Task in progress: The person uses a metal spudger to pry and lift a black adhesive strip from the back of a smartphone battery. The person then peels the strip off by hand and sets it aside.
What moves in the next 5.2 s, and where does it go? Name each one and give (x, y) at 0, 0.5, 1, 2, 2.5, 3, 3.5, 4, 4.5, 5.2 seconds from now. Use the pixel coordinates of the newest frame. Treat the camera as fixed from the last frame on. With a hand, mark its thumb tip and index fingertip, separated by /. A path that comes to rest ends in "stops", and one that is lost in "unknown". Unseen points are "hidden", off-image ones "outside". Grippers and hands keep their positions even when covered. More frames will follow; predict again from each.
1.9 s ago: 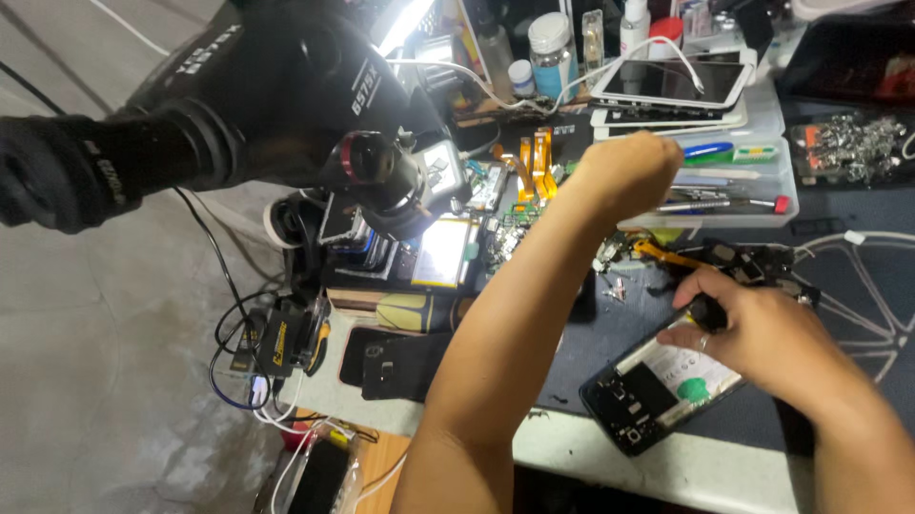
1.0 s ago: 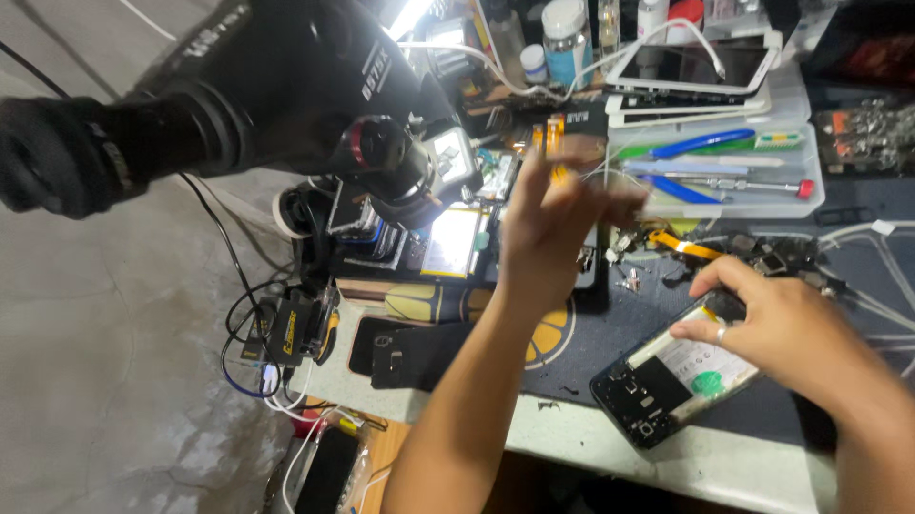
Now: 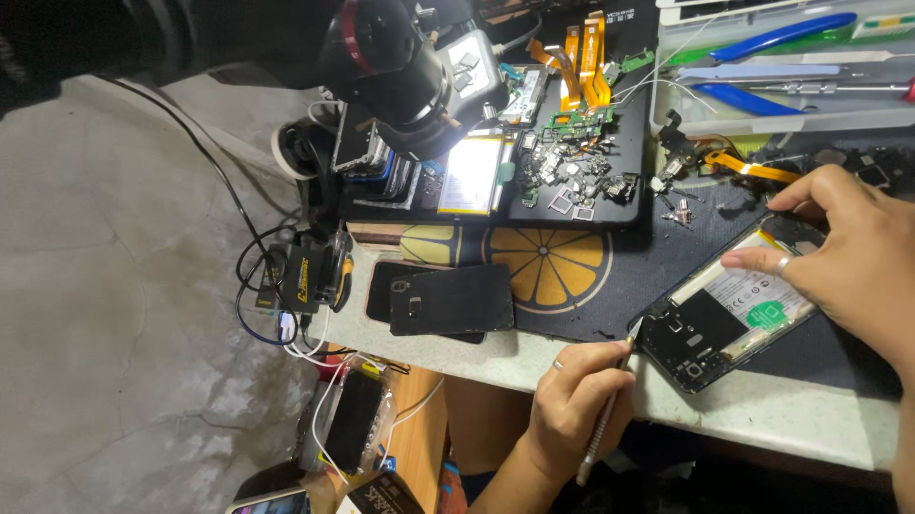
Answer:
metal spudger: (606, 407) (624, 403) (633, 403) (638, 396) (646, 397) (632, 396) (650, 397) (653, 396) (644, 392) (652, 395)
left hand: (630, 378)/(624, 375) (639, 377)/(636, 372) (653, 375)/(650, 370) (650, 363)/(648, 362) (657, 359)/(652, 360) (655, 357)/(638, 360) (663, 364)/(658, 364) (663, 367)/(660, 359) (659, 352)/(651, 353) (666, 356)/(655, 362)

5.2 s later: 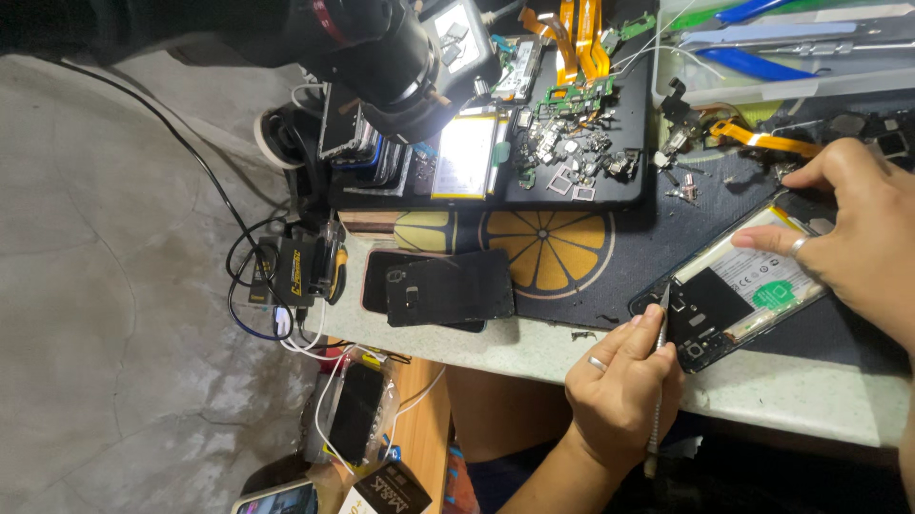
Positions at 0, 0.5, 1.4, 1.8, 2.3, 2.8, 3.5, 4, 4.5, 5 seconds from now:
metal spudger: (659, 380) (647, 377) (657, 382) (634, 375) (653, 377) (644, 374) (648, 376) (650, 391) (651, 397) (652, 398)
left hand: (673, 339)/(661, 346) (670, 343)/(655, 341) (670, 340)/(661, 347) (657, 337)/(640, 343) (674, 342)/(663, 346) (664, 336)/(652, 340) (670, 337)/(655, 341) (659, 354)/(657, 344) (667, 346)/(649, 355) (662, 354)/(660, 334)

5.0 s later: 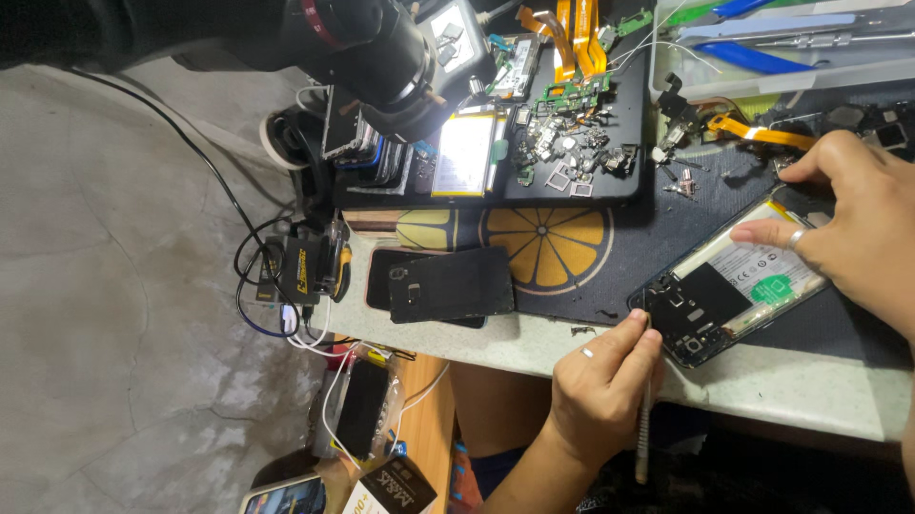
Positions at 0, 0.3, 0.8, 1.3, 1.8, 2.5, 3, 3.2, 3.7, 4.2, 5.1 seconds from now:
metal spudger: (645, 394) (641, 386) (657, 387) (643, 387) (652, 389) (655, 386) (661, 385) (663, 385) (650, 382) (658, 385) (659, 385)
left hand: (656, 350)/(652, 330) (657, 334)/(648, 331) (667, 332)/(658, 331) (658, 331)/(649, 333) (661, 332)/(652, 336) (666, 328)/(657, 330) (669, 327)/(660, 329) (672, 329)/(663, 330) (661, 346)/(655, 325) (661, 342)/(658, 324) (668, 343)/(666, 322)

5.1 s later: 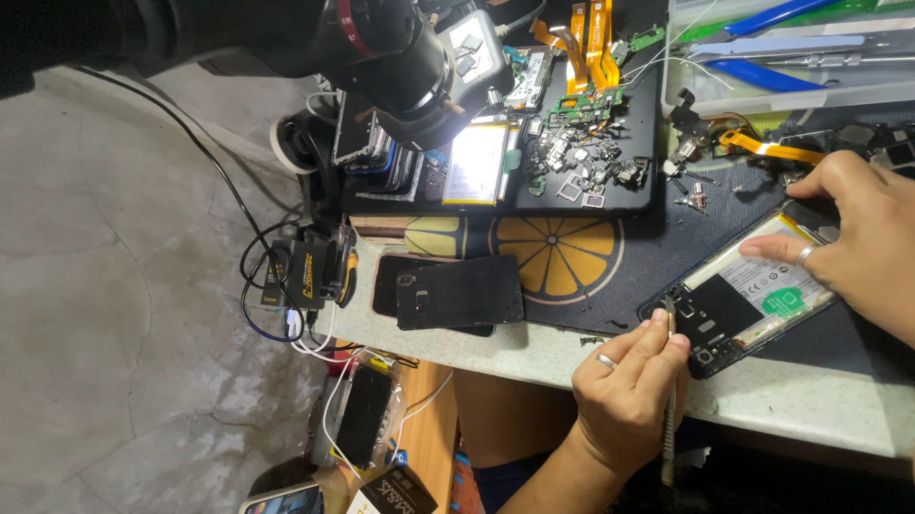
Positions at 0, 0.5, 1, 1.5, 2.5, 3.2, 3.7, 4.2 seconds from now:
metal spudger: (671, 393) (672, 393) (672, 392) (658, 395) (665, 390) (665, 385) (632, 385) (644, 377)
left hand: (679, 351)/(677, 330) (680, 350)/(678, 331) (679, 347)/(677, 331) (674, 353)/(669, 340) (677, 353)/(675, 333) (677, 342)/(675, 326) (660, 343)/(655, 334) (670, 334)/(668, 325)

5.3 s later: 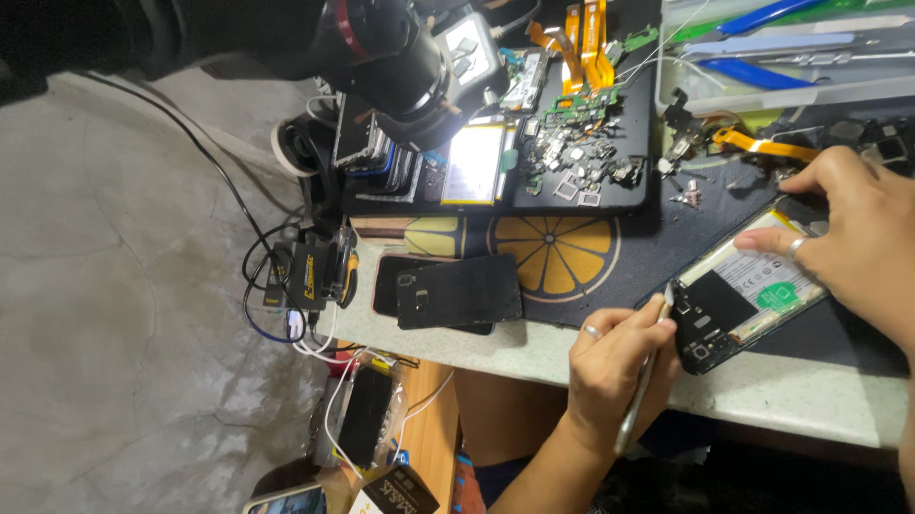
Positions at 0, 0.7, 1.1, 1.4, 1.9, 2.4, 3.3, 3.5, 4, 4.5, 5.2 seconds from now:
metal spudger: (645, 371) (639, 361) (639, 363) (629, 369) (637, 362) (625, 371) (633, 404) (636, 390) (634, 388) (634, 389) (641, 388)
opened smartphone: (735, 283) (739, 284) (736, 286) (736, 286) (736, 287) (727, 295) (757, 326) (761, 312) (760, 308) (742, 307) (741, 309)
black adhesive strip: hidden hidden hidden hidden hidden hidden hidden hidden hidden (701, 282) (722, 276)
white phone battery with green sticker: (759, 274) (761, 276) (759, 278) (760, 277) (759, 279) (751, 288) (774, 278) (787, 260) (766, 287) (748, 310) (761, 308)
left hand: (669, 335)/(667, 324) (674, 322)/(669, 315) (677, 322)/(669, 316) (668, 336)/(659, 322) (674, 330)/(669, 318) (650, 338)/(641, 322) (651, 363)/(637, 347) (655, 351)/(638, 335) stops
right hand: (739, 241)/(804, 186) (745, 243)/(804, 191) (744, 247)/(800, 195) (743, 244)/(804, 191) (738, 241)/(797, 190) (734, 255)/(790, 206) (694, 334)/(673, 318) (704, 318)/(680, 297) (693, 308)/(692, 286) (717, 278)/(713, 261) (736, 233)/(733, 241)

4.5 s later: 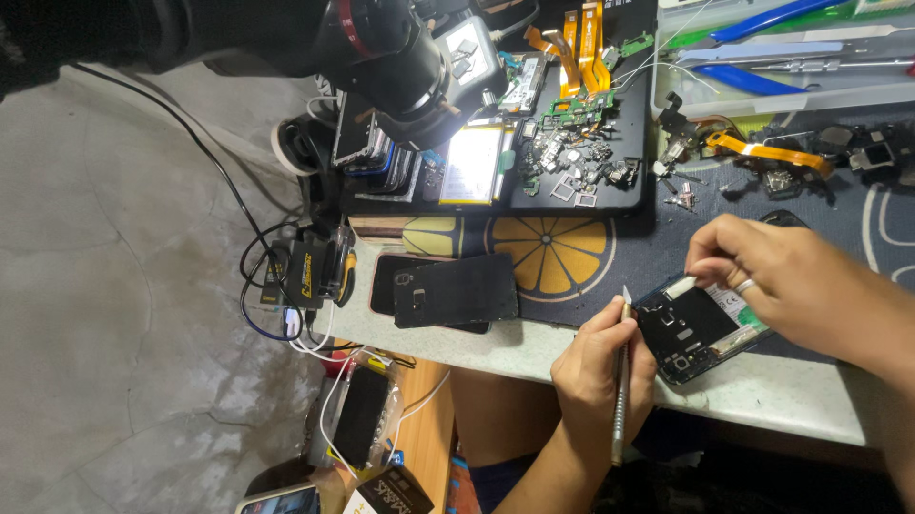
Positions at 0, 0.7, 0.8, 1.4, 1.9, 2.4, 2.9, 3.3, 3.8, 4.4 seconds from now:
metal spudger: (622, 377) (629, 377) (630, 377) (631, 379) (654, 402) (622, 378) (655, 385) (654, 388) (655, 387) (660, 379)
opened smartphone: (728, 298) (726, 299) (727, 299) (744, 297) (746, 292) (723, 297) stops
black adhesive strip: (689, 276) (709, 269) (723, 250) (657, 253) (598, 255) (588, 273) stops
white phone battery with green sticker: (733, 303) (745, 298) (746, 295) (754, 290) (781, 267) (740, 292) (733, 285) (730, 287) (731, 286) (733, 274)
left hand: (643, 332)/(627, 320) (646, 336)/(632, 322) (647, 336)/(634, 322) (647, 335)/(633, 323) (671, 354)/(666, 338) (653, 338)/(641, 328) (672, 342)/(667, 327) (671, 346)/(665, 327) (673, 351)/(668, 328) (676, 341)/(674, 320)
right hand: (704, 271)/(700, 255) (723, 227)/(720, 236) (744, 208)/(735, 217) outside/(898, 201) (638, 265)/(607, 261) (732, 263)/(729, 237) (726, 289)/(722, 258) (724, 291)/(722, 260) (723, 288)/(721, 260) (747, 309)/(705, 292)

